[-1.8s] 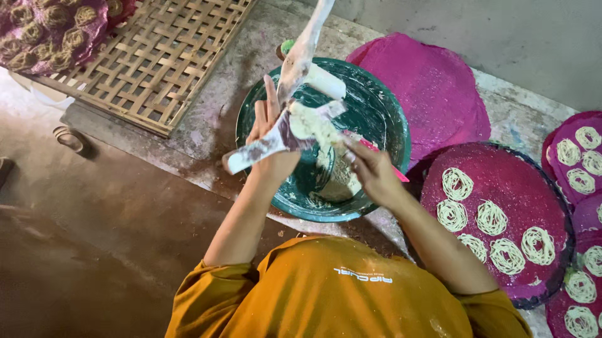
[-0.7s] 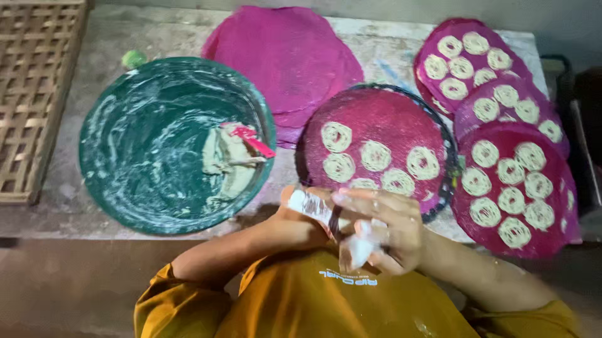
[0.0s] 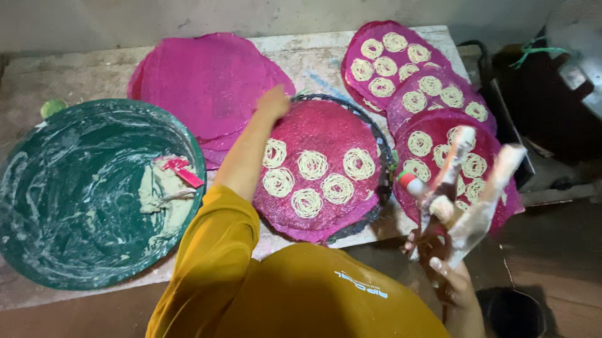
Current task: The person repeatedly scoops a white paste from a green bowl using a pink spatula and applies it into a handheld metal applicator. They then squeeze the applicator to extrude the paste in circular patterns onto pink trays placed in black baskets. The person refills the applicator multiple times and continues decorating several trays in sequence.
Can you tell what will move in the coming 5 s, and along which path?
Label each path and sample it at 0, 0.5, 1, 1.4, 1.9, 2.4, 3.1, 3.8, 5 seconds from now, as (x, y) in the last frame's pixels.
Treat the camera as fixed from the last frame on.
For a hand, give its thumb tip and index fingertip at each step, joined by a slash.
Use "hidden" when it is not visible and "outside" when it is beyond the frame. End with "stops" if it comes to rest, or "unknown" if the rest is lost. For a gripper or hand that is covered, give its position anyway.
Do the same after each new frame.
wooden two-handled dough press: (450, 211) (402, 184) (301, 202) (305, 178) (296, 167) (296, 163) (325, 153) (300, 149) (322, 119)
round black plastic basket: (320, 169) (320, 164) (305, 163) stops
left hand: (292, 103)/(285, 92) (252, 161)/(247, 145) (224, 165)/(260, 137) (225, 134)/(238, 130) (220, 125)/(230, 127) (220, 120)/(235, 114) (262, 196)/(258, 168) (229, 109)/(246, 116) (278, 156)/(268, 129)
right hand: (436, 261)/(423, 230) (394, 234)/(376, 207) (351, 207)/(323, 225) (343, 185)/(342, 217) (326, 181)/(338, 202) (327, 173)/(334, 190) (355, 166)/(351, 188) (330, 153)/(341, 178) (342, 133)/(341, 143)

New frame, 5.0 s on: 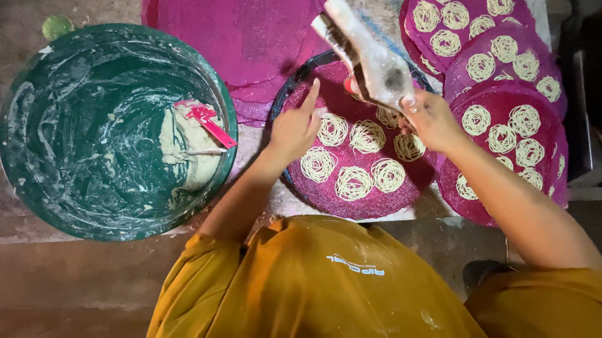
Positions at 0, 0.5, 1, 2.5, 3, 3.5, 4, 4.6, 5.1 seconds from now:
wooden two-handled dough press: (381, 77) (361, 73) (350, 56) (385, 76) (307, 207) (273, 298) (103, 179) (45, 189) (45, 193)
dough-covered wooden scoop stick: (202, 152) (202, 152) (202, 152) (202, 152) (202, 152) (202, 152) (202, 152) (205, 143) (203, 186)
round pink mesh sheet with dough coils: (359, 139) (359, 139) (359, 139) (359, 133) (363, 125) stops
left hand: (318, 115)/(312, 81) (273, 0)/(297, 21) outside/(289, 10) (282, 135)/(273, 114) (346, 216)/(357, 210) (176, 298)/(201, 272) (122, 214)/(125, 192) (74, 180)/(46, 166) (76, 176)/(33, 163)
right hand: (404, 98)/(396, 110) (395, 80)/(393, 108) (380, 67)/(384, 76) (424, 92)/(393, 114) (354, 238)/(359, 176) (339, 308)/(352, 275) (117, 130)/(52, 117) (226, 134)/(229, 129) (221, 179)/(223, 175)

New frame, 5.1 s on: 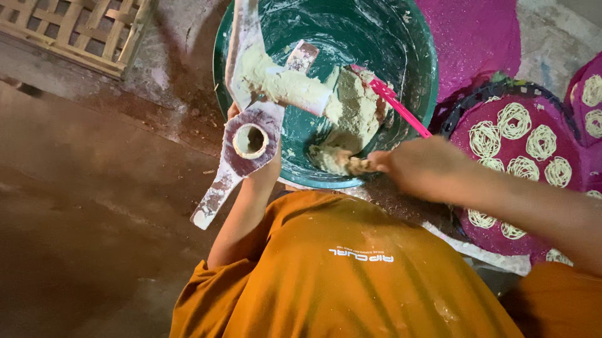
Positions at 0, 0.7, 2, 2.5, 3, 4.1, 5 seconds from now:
wooden two-handled dough press: (254, 115) (319, 122) (276, 60) (289, 34) (356, 82) (575, 61) (464, 47)
dough-covered wooden scoop stick: (357, 164) (342, 138) (320, 55) (334, 75) (365, 141) stops
round pink mesh sheet with dough coils: (519, 171) (519, 171) (519, 171) (519, 171) (519, 171) (519, 171) (502, 182)
left hand: (286, 111)/(261, 82) (331, 133)/(335, 94) (292, 60)/(277, 35) (302, 57)/outside (336, 123)/(352, 99) (597, 79)/(593, 79) (435, 130)/(439, 114)
right hand: (392, 170)/(381, 163) (367, 148)/(355, 136) (363, 94)/(351, 58) (358, 98)/(345, 72) (440, 98)/(461, 33) outside (566, 198)/(578, 195)

